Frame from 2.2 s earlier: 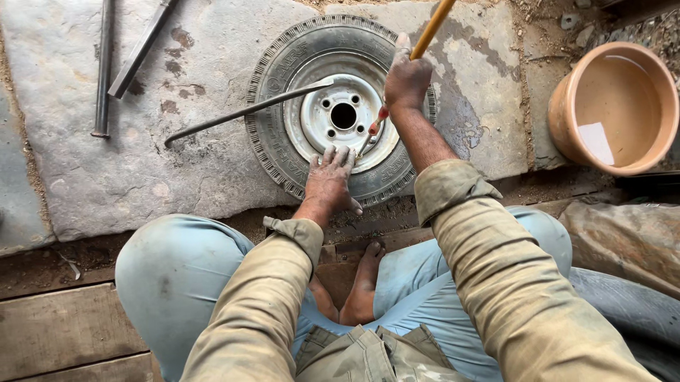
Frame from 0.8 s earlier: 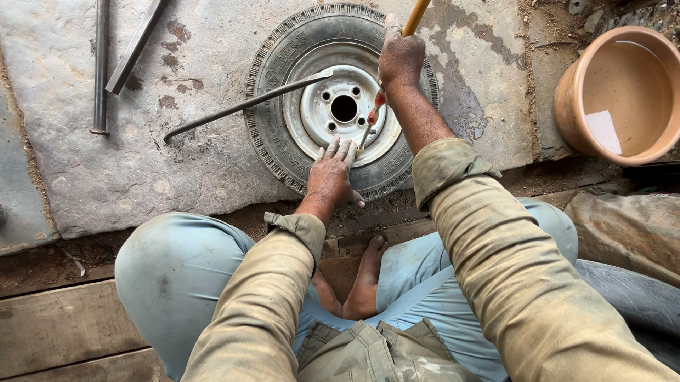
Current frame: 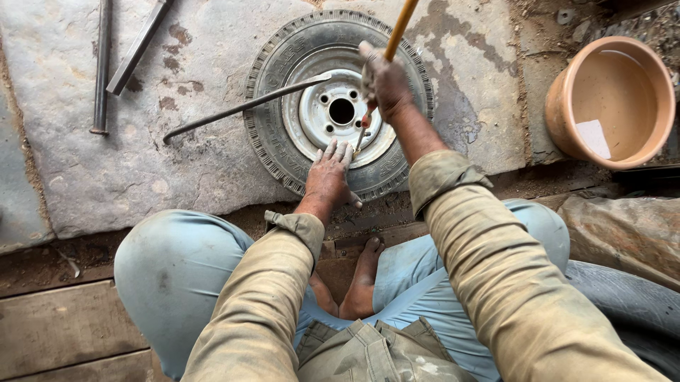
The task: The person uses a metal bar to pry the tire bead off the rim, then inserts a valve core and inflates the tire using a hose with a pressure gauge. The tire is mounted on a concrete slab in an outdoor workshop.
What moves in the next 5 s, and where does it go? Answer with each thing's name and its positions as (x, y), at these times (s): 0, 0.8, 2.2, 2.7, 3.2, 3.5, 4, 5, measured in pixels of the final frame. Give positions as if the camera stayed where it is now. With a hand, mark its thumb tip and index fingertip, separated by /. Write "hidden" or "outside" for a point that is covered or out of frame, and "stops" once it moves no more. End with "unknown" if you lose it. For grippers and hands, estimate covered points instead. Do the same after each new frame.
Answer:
yellow air hose with metal inflator chuck: (394, 45) (398, 58) (419, 52) (416, 54) (425, 64) (417, 67) stops
left hand: (359, 212)/(349, 144) (346, 146)/(344, 157) (349, 150)/(350, 159) (349, 155)/(352, 162) (355, 154)/(359, 159) (350, 157)/(354, 160) (348, 158)/(352, 162) (354, 156)/(353, 164)
right hand: (362, 48)/(371, 70) (373, 56)/(371, 81) (395, 44)/(392, 72) (393, 51)/(390, 73) (402, 59)/(399, 85) (394, 64)/(392, 92) (394, 66)/(392, 86) (396, 65)/(396, 87)

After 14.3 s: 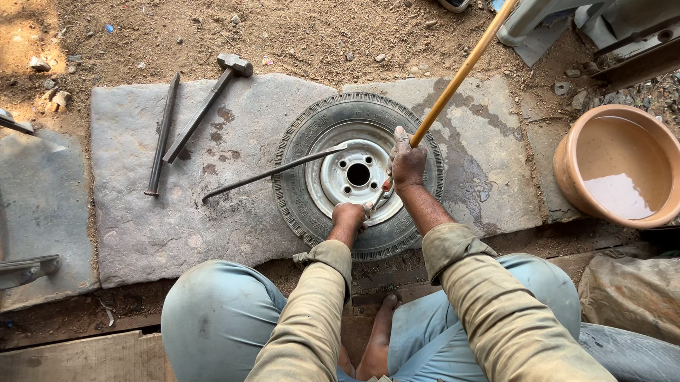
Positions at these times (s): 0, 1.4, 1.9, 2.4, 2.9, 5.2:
yellow air hose with metal inflator chuck: (422, 131) (407, 129) (406, 128) (411, 130) (404, 123) (479, 178)
left hand: (370, 204)/(365, 217) (362, 202)/(359, 211) (362, 201)/(360, 210) (366, 206)/(364, 211) (365, 197)/(362, 205) (348, 201)/(330, 181)

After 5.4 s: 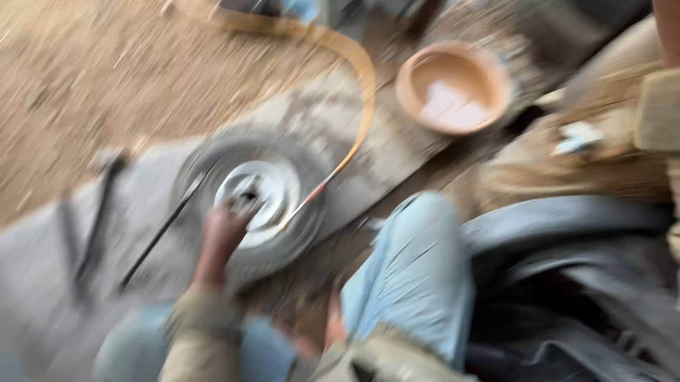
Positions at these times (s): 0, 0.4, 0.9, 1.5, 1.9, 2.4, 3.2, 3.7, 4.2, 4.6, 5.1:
dial pressure gauge with red handle: hidden (219, 207) (217, 221) (221, 221) (219, 223) (219, 222) (195, 216) (197, 230) (203, 230) (183, 240) (85, 324)
left hand: (254, 212)/(235, 201) (256, 212)/(242, 201) (243, 218)/(240, 222) (244, 225)/(240, 225) (243, 225)/(241, 228) (243, 223)/(239, 222) (218, 213)/(210, 205) (211, 240)/(202, 236) (215, 235)/(214, 236) (196, 231)/(182, 229) outside

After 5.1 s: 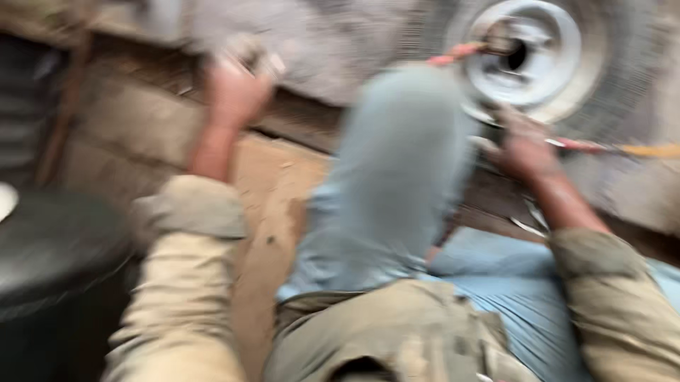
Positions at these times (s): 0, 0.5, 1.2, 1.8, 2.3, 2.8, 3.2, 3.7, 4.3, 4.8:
dial pressure gauge with red handle: (455, 54) (455, 54) (643, 63) (570, 47) (586, 36) (593, 38) stops
left hand: (286, 56)/(268, 50) (290, 197)/(282, 197) (540, 32)/(532, 10) (560, 65)/(539, 52) (562, 58)/(540, 43) (564, 59)/(545, 40) (561, 60)/(544, 38) stops
right hand: (478, 143)/(490, 106) (541, 147)/(547, 119) (607, 61)/(602, 43) (566, 102)/(567, 103) (544, 106)/(556, 111) (545, 106)/(556, 114) (558, 104)/(563, 107) (559, 106)/(566, 105) (557, 103)/(564, 108) (558, 106)/(560, 111)

